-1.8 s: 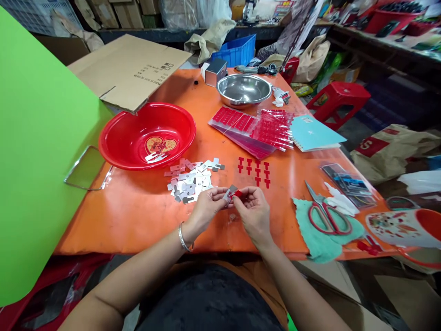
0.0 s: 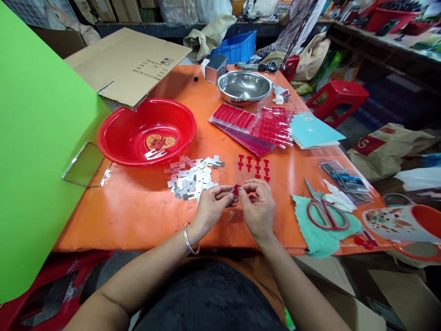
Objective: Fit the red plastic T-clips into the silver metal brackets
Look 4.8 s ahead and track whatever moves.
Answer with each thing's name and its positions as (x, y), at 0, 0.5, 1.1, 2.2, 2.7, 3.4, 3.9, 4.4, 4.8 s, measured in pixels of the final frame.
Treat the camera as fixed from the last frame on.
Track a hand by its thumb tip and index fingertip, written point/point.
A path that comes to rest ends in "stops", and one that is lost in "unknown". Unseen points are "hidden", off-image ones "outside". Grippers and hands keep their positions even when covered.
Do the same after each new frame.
silver metal bracket: hidden hidden hidden (199, 177) (206, 202) (210, 207) (208, 206) (238, 173) (249, 166)
left hand: (239, 194)/(238, 189) (241, 195)/(240, 191) (242, 201)/(243, 198) (169, 154)/(171, 152) (209, 193)/(208, 199) (207, 208)/(205, 211) (206, 208)/(206, 210) (238, 175)/(236, 178) (251, 168)/(250, 168)
right hand: (242, 188)/(242, 190) (243, 189)/(243, 192) (242, 192)/(240, 198) (201, 176)/(200, 176) (213, 212)/(203, 208) (217, 207)/(213, 208) (215, 214)/(207, 204) (265, 174)/(261, 176) (262, 176)/(259, 177)

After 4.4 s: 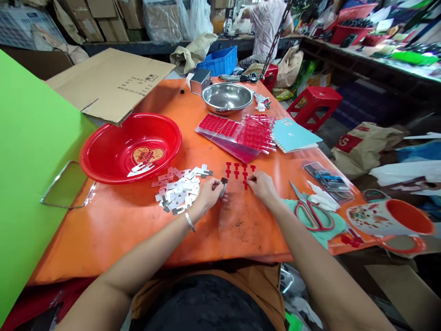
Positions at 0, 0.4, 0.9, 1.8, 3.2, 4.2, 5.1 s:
silver metal bracket: (224, 182) (236, 174) (236, 175) (223, 202) (225, 207) (228, 213) hidden
red plastic T-clip: (245, 184) (245, 184) (247, 183) (225, 205) (226, 203) (229, 208) hidden
left hand: (224, 184)/(223, 186) (237, 175)/(237, 176) (236, 175)/(237, 176) (230, 207)/(231, 203) (228, 207)/(230, 204) (232, 213)/(236, 211) (129, 166)/(134, 162)
right hand: (252, 180)/(248, 182) (250, 182)/(247, 183) (251, 180)/(251, 183) (227, 204)/(232, 202) (232, 202)/(232, 204) (231, 205)/(234, 201) (202, 208)/(198, 208)

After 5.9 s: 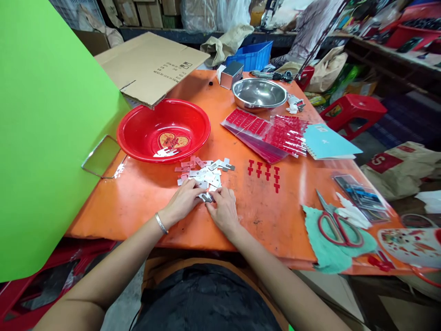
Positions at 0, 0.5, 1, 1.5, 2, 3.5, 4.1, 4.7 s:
silver metal bracket: (207, 198) (208, 204) (214, 202) (264, 176) (263, 174) (249, 199) stops
red plastic T-clip: (277, 187) (277, 187) (277, 187) (278, 187) (279, 188) (250, 204) (252, 202) (254, 200)
left hand: (205, 198)/(206, 194) (205, 207)/(208, 206) (210, 203)/(211, 205) (268, 178)/(267, 178) (264, 179)/(265, 175) (258, 207)/(258, 201) (260, 207)/(260, 201) (257, 205)/(258, 202)
right hand: (209, 200)/(207, 193) (214, 210)/(209, 202) (247, 194)/(246, 190) (280, 185)/(279, 187) (281, 186)/(276, 189) (253, 201)/(260, 200) stops

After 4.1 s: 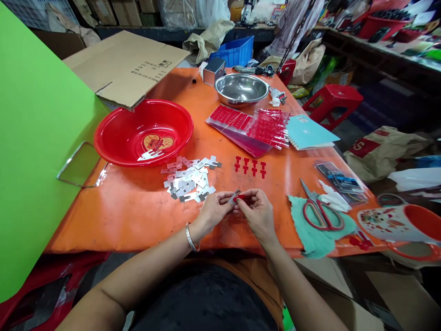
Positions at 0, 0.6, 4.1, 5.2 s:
silver metal bracket: hidden hidden (215, 206) (231, 166)
left hand: (243, 202)/(244, 196) (241, 200)/(242, 197) (212, 206)/(214, 205) (229, 168)/(229, 169)
right hand: (238, 198)/(244, 196) (239, 198)/(243, 198) (239, 214)/(237, 202) (250, 167)/(247, 167)

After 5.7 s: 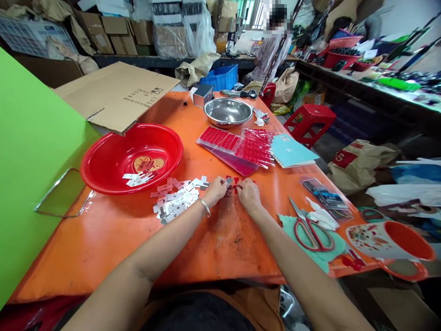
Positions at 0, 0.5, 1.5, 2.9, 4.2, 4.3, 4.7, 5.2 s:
silver metal bracket: (228, 182) (230, 182) (221, 213) (222, 219) hidden hidden hidden hidden
red plastic T-clip: (236, 188) (244, 189) (219, 221) (220, 221) hidden hidden hidden hidden
silver metal bracket: hidden hidden hidden hidden hidden hidden (196, 203) (223, 218)
left hand: (229, 182)/(228, 184) (229, 182)/(229, 183) (224, 221)/(226, 214) (226, 221)/(227, 218) (130, 176)/(137, 168) (130, 173)/(138, 160) (191, 205)/(189, 198) (218, 220)/(219, 225)
right hand: (238, 187)/(235, 190) (244, 187)/(246, 188) (224, 216)/(228, 214) (229, 214)/(230, 217) (194, 210)/(194, 206) (194, 209)/(194, 206) (197, 209)/(201, 211) (231, 227)/(223, 214)

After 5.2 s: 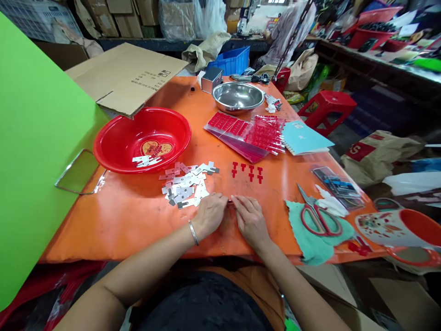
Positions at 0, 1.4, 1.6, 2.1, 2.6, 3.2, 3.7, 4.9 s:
silver metal bracket: (229, 200) (244, 166) (242, 167) (241, 166) (229, 211) (227, 217) stops
red plastic T-clip: (251, 177) (251, 174) (253, 175) (261, 178) (238, 212) (231, 219) stops
left hand: (224, 202)/(225, 207) (242, 169)/(244, 169) (241, 168)/(243, 169) (240, 167)/(242, 168) (236, 218)/(235, 210) (234, 221)/(233, 215) stops
right hand: (238, 208)/(230, 196) (255, 176)/(252, 176) (253, 175)/(250, 177) (262, 173)/(264, 173) (236, 210)/(243, 210) (229, 218)/(235, 216) stops

